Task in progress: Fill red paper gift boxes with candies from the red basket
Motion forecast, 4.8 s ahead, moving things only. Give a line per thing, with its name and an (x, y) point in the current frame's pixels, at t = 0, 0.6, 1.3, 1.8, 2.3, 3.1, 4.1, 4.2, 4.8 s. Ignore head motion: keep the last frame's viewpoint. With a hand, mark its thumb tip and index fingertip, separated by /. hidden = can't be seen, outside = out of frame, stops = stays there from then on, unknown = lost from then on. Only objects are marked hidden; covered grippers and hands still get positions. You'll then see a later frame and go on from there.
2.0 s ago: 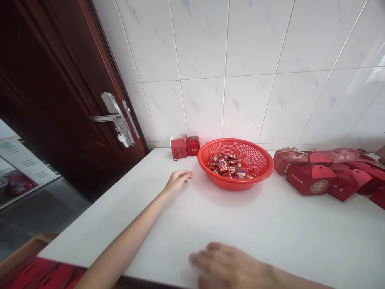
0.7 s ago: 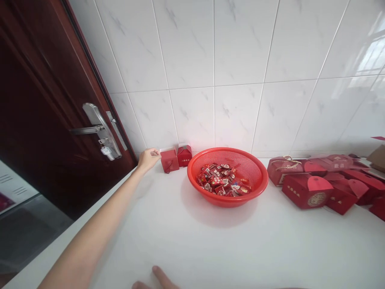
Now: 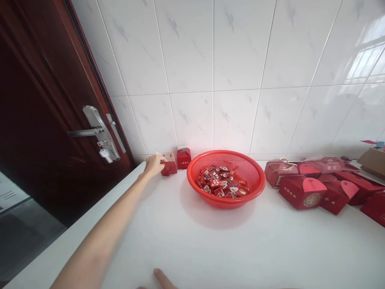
red paper gift box with cord handles: (169, 165) (174, 214) (208, 237) (213, 225) (219, 232) stops
left hand: (165, 163)/(168, 163) (152, 201)/(155, 218) (182, 218)/(187, 228) (193, 214)/(197, 224) (203, 211)/(207, 218) (226, 185)/(228, 186) (227, 182)/(228, 180) (230, 174)/(230, 173) (236, 169)/(234, 171)

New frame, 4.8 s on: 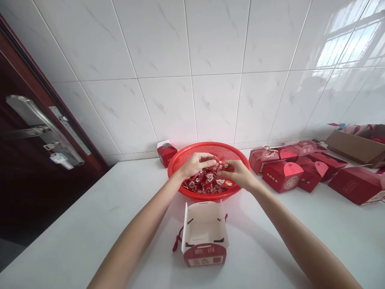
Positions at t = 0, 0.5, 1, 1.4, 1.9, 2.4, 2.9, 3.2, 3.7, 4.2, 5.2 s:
handful of red and orange wrapped candies: (220, 166) (218, 166) (222, 166) (222, 165) (222, 165) (221, 165) (225, 161) stops
left hand: (219, 163)/(218, 164) (217, 165)/(215, 165) (213, 187)/(208, 184) (213, 192)/(215, 182) (215, 194)/(218, 183) (211, 183)/(215, 177) (205, 166)/(209, 162) (202, 163)/(208, 155) (202, 194)/(207, 190) (201, 199)/(202, 195) (206, 195)/(213, 188)
right hand: (215, 173)/(216, 172) (213, 173)/(214, 172) (217, 170)/(220, 169) (218, 170)/(221, 169) (218, 170)/(221, 169) (218, 170)/(220, 169) (219, 164)/(222, 164) stops

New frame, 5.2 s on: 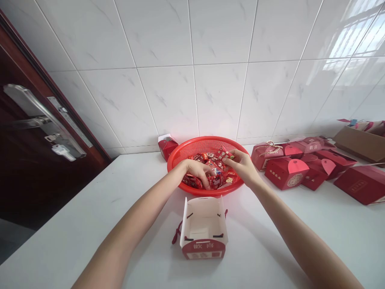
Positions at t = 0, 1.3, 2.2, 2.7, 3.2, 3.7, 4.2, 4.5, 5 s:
handful of red and orange wrapped candies: (227, 155) (230, 150) (229, 151) (225, 153) (228, 153) (227, 152) (233, 148) (230, 150) (228, 149)
left hand: (206, 190)/(213, 184) (217, 148)/(218, 143) (217, 149)/(215, 140) (222, 157)/(221, 149) (217, 177)/(219, 172) (219, 171)/(221, 170) (219, 146)/(210, 153) (217, 144)/(214, 148) (222, 156)/(222, 149)
right hand: (221, 158)/(226, 159) (224, 152)/(227, 156) (222, 153)/(227, 156) (219, 157)/(225, 154) (222, 154)/(226, 155) (222, 153)/(226, 153) (230, 147)/(231, 147) (225, 152)/(226, 150) (228, 151)/(229, 148)

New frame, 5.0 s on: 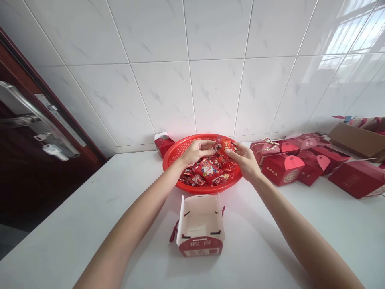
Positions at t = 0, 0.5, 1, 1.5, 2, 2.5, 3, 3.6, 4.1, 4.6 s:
red paper gift box with cord handles: (200, 226) (200, 226) (200, 226) (200, 226) (200, 226) (200, 226) (200, 226) (201, 239) (204, 248) (204, 250)
handful of red and orange wrapped candies: (225, 147) (225, 148) (225, 148) (226, 147) (227, 148) (223, 148) (216, 160) (204, 216) (208, 226) (203, 235)
left hand: (219, 153)/(219, 147) (207, 148)/(211, 152) (203, 184)/(198, 175) (217, 160)/(209, 160) (212, 156)/(208, 154) (210, 156)/(209, 149) (190, 173)/(199, 164) (192, 259)/(200, 222) (191, 279)/(204, 237) (191, 281)/(197, 246)
right hand: (225, 149)/(226, 146) (224, 149)/(225, 146) (223, 150)/(224, 146) (225, 147)/(226, 145) (225, 147)/(225, 144) (224, 149)/(223, 144) (220, 158)/(216, 153) (200, 224)/(196, 222) (208, 235)/(201, 233) (205, 236)/(199, 237)

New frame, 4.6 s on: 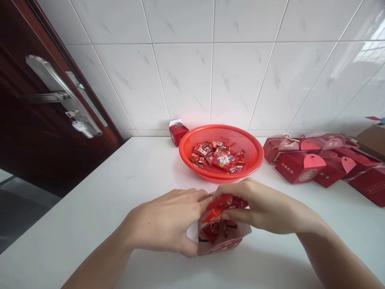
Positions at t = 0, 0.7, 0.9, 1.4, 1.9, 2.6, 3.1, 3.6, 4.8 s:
red paper gift box with cord handles: (219, 229) (220, 226) (217, 225) (216, 220) (206, 213) stops
handful of red and orange wrapped candies: (220, 215) (221, 215) (219, 216) (214, 221) (214, 221) hidden hidden hidden hidden
left hand: (209, 251)/(213, 224) (208, 249)/(213, 222) (204, 251)/(218, 211) (201, 243)/(223, 202) (193, 220)/(209, 183) (213, 226)/(215, 196) (208, 232)/(201, 200) (203, 216)/(199, 195) (206, 212)/(203, 195)
right hand: (224, 216)/(218, 216) (220, 215)/(216, 213) (222, 213)/(213, 211) (235, 210)/(214, 206) (230, 204)/(225, 198) (212, 204)/(204, 203) (221, 217)/(223, 224) (227, 208)/(228, 216) (223, 212)/(230, 210)

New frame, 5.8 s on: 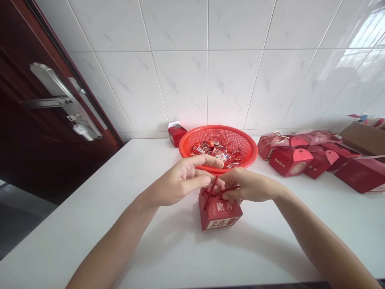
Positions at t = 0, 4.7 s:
small red gift box with white flap: (177, 133) (159, 129)
left hand: (214, 177)/(224, 169) (134, 120)/(141, 120)

